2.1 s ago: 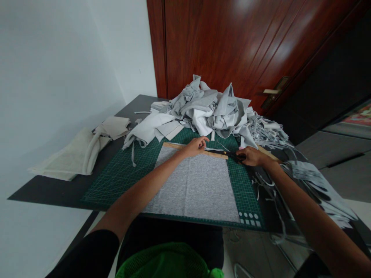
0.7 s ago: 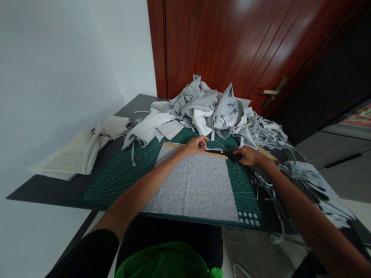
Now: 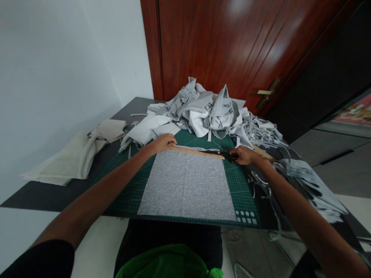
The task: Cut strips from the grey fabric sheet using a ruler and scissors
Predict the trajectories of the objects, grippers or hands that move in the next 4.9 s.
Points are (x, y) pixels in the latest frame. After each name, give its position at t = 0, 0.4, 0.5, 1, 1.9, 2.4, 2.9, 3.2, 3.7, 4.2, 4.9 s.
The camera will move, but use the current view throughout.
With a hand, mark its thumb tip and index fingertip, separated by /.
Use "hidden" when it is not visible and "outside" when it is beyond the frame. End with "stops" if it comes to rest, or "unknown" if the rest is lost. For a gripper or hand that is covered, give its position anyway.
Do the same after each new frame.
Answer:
left hand: (174, 144)/(175, 145) (174, 143)/(174, 146) (174, 142)/(175, 145) (174, 144)/(175, 144) (197, 148)/(196, 149) stops

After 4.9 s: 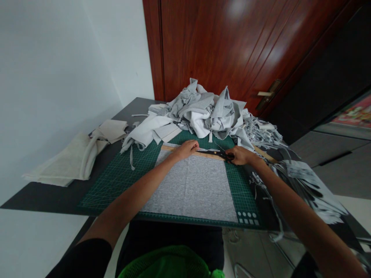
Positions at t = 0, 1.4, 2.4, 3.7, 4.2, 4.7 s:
right hand: (231, 161)/(231, 161) (229, 161)/(229, 161) (226, 161)/(228, 160) (226, 160)/(227, 160) (224, 160)/(226, 159) (222, 162)/(225, 160)

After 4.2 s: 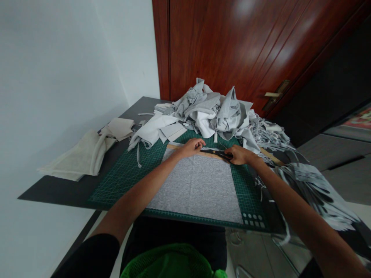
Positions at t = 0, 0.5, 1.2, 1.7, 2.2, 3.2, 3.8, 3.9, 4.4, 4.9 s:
left hand: (200, 148)/(205, 147) (200, 148)/(204, 147) (202, 147)/(204, 145) (193, 146)/(192, 147) (194, 146)/(192, 148) (195, 148)/(194, 149) stops
right hand: (229, 160)/(231, 160) (227, 162)/(231, 161) (223, 162)/(229, 160) (224, 161)/(229, 160) (224, 161)/(228, 161) (225, 162)/(227, 163) (223, 162)/(227, 162) (222, 162)/(227, 162) (221, 162)/(227, 159) (218, 160)/(224, 159)

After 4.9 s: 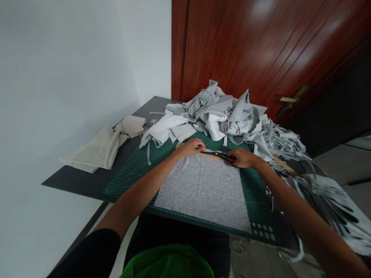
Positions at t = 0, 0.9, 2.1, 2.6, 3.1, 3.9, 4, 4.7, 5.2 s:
left hand: (205, 149)/(203, 151) (205, 148)/(203, 151) (197, 147)/(196, 148) stops

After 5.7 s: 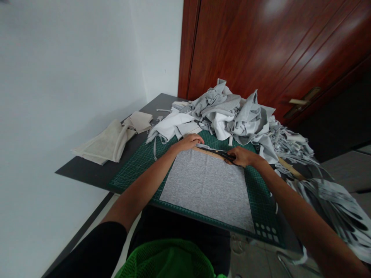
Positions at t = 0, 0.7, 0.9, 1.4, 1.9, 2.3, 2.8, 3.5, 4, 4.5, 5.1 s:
black scissors: (222, 154) (219, 153) (219, 153) (219, 153) (220, 153) (220, 153) (219, 153) (216, 152) stops
left hand: (198, 141)/(203, 145) (197, 140)/(202, 145) (198, 142)/(202, 145) (200, 144)/(202, 146) (199, 145)/(203, 146) (198, 144)/(204, 143) (198, 143)/(204, 141) (200, 144)/(204, 145) (202, 148)/(206, 150) (201, 162)/(206, 157) (188, 142)/(190, 142)
right hand: (225, 162)/(232, 162) (222, 161)/(230, 161) (222, 160)/(229, 161) (222, 161)/(229, 161) (222, 161)/(229, 161) (222, 161)/(229, 162) (222, 161)/(229, 161) (218, 159)/(224, 160) stops

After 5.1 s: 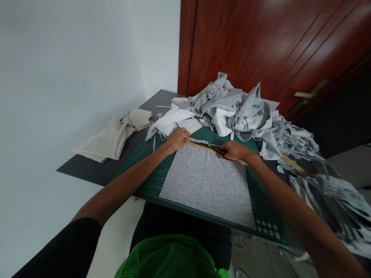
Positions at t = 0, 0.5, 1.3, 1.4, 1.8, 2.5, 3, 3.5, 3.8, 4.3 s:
black scissors: (214, 148) (214, 148) (215, 148) (214, 148) (214, 147) (214, 147) (212, 147) (207, 145) stops
right hand: (218, 155)/(224, 157) (218, 155)/(223, 157) (218, 154)/(225, 157) (218, 154)/(225, 157) (218, 155)/(225, 156) (216, 157)/(225, 156) (214, 156)/(223, 155) (209, 154)/(218, 153) stops

